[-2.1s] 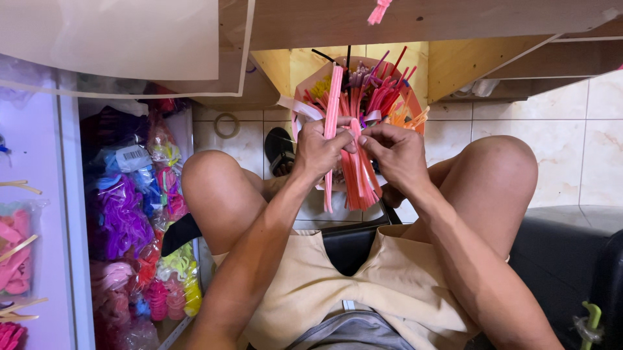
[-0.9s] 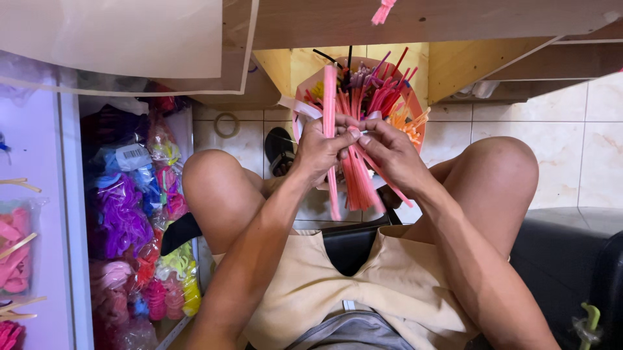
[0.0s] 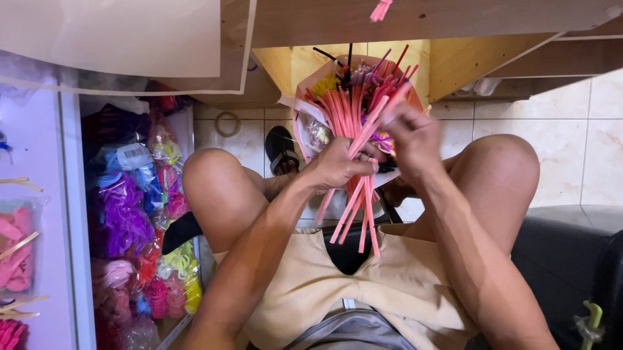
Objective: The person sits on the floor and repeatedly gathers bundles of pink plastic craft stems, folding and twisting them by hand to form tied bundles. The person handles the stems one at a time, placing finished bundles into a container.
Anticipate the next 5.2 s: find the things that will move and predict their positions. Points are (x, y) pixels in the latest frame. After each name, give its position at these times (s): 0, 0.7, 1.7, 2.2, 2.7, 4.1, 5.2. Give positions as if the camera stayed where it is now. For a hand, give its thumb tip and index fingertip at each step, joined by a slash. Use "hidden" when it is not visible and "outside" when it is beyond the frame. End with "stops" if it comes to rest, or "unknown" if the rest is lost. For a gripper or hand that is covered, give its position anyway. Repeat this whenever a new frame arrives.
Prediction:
bundle of pink craft stems: (358, 156) (334, 151) (336, 142) (327, 137) (317, 132) (348, 153) (348, 151)
left hand: (378, 172)/(382, 162) (358, 127)/(361, 116) (348, 119)/(348, 120) (342, 111)/(347, 110) (322, 104)/(328, 101) (369, 135)/(363, 134) (359, 120)/(356, 120)
right hand: (376, 117)/(380, 122) (384, 127)/(382, 112) (362, 146)/(358, 131) (352, 136)/(338, 148) (368, 143)/(353, 147) (377, 134)/(374, 118) (357, 138)/(361, 128)

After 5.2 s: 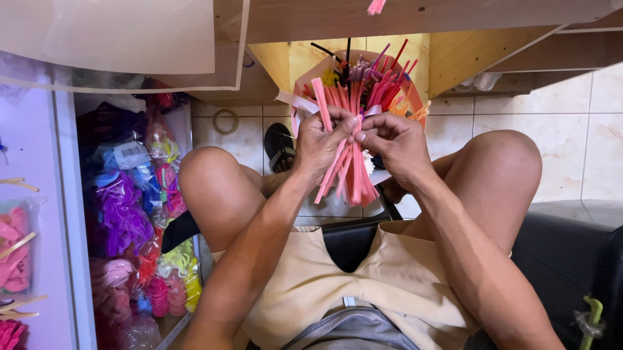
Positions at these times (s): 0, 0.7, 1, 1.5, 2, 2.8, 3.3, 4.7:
bundle of pink craft stems: (346, 148) (349, 149) (338, 145) (316, 139) (329, 145) (347, 158) (347, 162) (355, 159)
single pink craft stem: hidden hidden hidden (358, 119) (378, 110) (368, 117) (362, 114) (343, 116)
left hand: (356, 117)/(354, 116) (357, 118)/(355, 109) (332, 108)/(330, 100) (303, 96)/(299, 80) (328, 105)/(324, 90) (350, 124)/(347, 107) (346, 125)/(347, 108) (349, 121)/(351, 104)
right hand: (355, 135)/(359, 124) (353, 127)/(357, 117) (340, 155)/(329, 153) (369, 137)/(363, 134) (360, 115)/(360, 113) (345, 138)/(349, 133) (349, 143)/(351, 151) (360, 130)/(358, 128)

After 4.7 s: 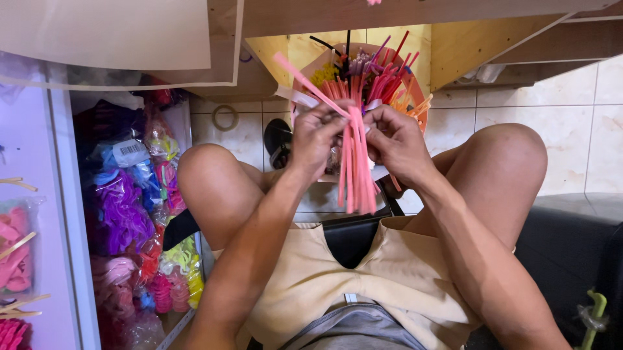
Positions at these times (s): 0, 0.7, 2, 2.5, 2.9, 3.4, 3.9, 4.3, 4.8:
bundle of pink craft stems: (355, 156) (349, 161) (339, 156) (339, 154) (351, 168) (352, 176) (354, 172) (348, 172) (340, 172)
single pink craft stem: (343, 112) (347, 115) (362, 122) (358, 119) (372, 138) (387, 129) (396, 122) (396, 115) (408, 117)
left hand: (349, 117)/(351, 99) (351, 120)/(361, 112) (345, 118)/(358, 113) (340, 114)/(350, 106) (361, 130)/(370, 139) (375, 146)/(381, 153) (376, 143)/(385, 154) (370, 138)/(376, 152) (358, 148)/(360, 162)
right hand: (360, 125)/(358, 123) (377, 139)/(372, 132) (397, 114)/(379, 118) (391, 120)/(373, 122) (398, 111)/(378, 119) (406, 108)/(389, 121) (419, 107)/(401, 118) (412, 107)/(394, 116) (368, 152)/(363, 141)

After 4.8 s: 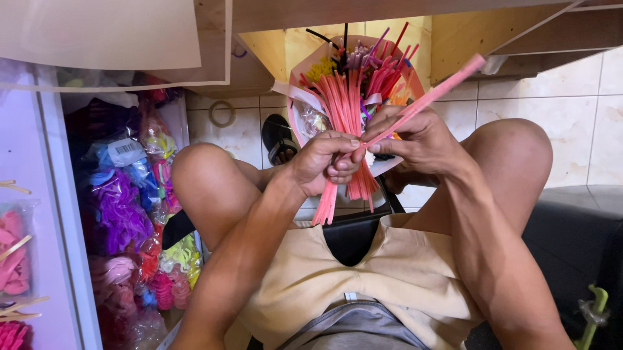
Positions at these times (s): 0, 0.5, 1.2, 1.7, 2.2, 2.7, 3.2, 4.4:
bundle of pink craft stems: (339, 170) (359, 145) (360, 146) (352, 159) (356, 157) (350, 155) (351, 155) (353, 150)
single pink craft stem: (409, 113) (376, 125) (374, 128) (362, 124) (355, 122) (352, 122) (351, 123) (345, 112)
left hand: (358, 145)/(360, 159) (367, 138)/(370, 150) (368, 145)/(369, 146) (357, 141)/(359, 136) (355, 126)/(356, 118) (354, 134)/(356, 130) (355, 138)/(356, 130) (352, 122)/(351, 119)
right hand: (368, 149)/(363, 138) (367, 132)/(375, 135) (371, 135)/(378, 138) (366, 126)/(366, 125) (363, 136)/(360, 132) (365, 140)/(364, 147) (366, 141)/(371, 153) (351, 136)/(354, 145)

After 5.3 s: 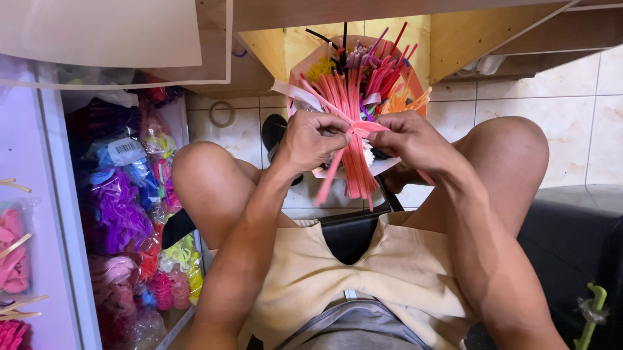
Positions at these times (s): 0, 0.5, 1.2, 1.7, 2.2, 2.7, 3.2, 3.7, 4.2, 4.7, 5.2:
bundle of pink craft stems: (358, 134) (358, 138) (362, 142) (356, 145) (351, 149) (351, 147) (349, 145) (343, 137) (340, 133) (353, 123) (359, 117)
left hand: (348, 140)/(352, 130) (346, 132)/(348, 115) (356, 134)/(356, 127) (350, 116)/(349, 111) (348, 117)/(342, 125) (347, 116)/(341, 126) (348, 113)/(342, 122) (334, 103)/(332, 109) (328, 101)/(325, 107) (325, 105)/(327, 90) (330, 111)/(337, 103)
right hand: (369, 141)/(383, 154) (351, 136)/(354, 148) (351, 157)/(357, 164) (343, 145)/(351, 157) (356, 130)/(354, 144) (352, 140)/(356, 155) (344, 147)/(349, 155) (337, 155)/(340, 168) (339, 158)/(346, 176) (365, 142)/(371, 160) (367, 135)/(386, 157)

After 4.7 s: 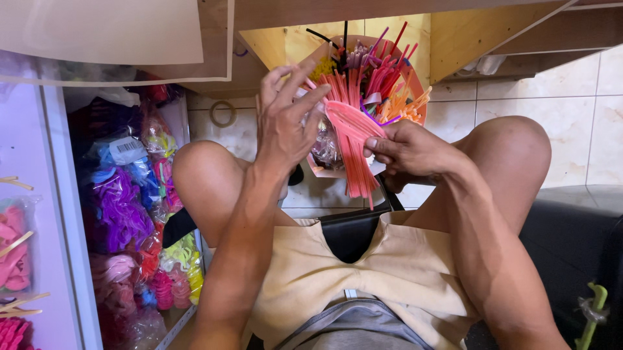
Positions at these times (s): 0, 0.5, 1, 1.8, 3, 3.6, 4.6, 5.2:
bundle of pink craft stems: (354, 122) (360, 116) (358, 117) (358, 106) (342, 108) (337, 107) (351, 120) (373, 122)
left hand: (326, 104)/(329, 89) (332, 109)/(338, 102) (327, 105)/(330, 102) (361, 115)/(355, 131) (312, 88)/(316, 93) (300, 81)/(305, 92) (336, 95)/(331, 106) (377, 136)/(386, 118)
right hand: (366, 141)/(372, 159) (368, 134)/(386, 156) (368, 135)/(387, 157) (367, 126)/(380, 152) (368, 114)/(380, 141) (371, 118)/(372, 147) (369, 130)/(372, 160) (381, 129)/(384, 152)

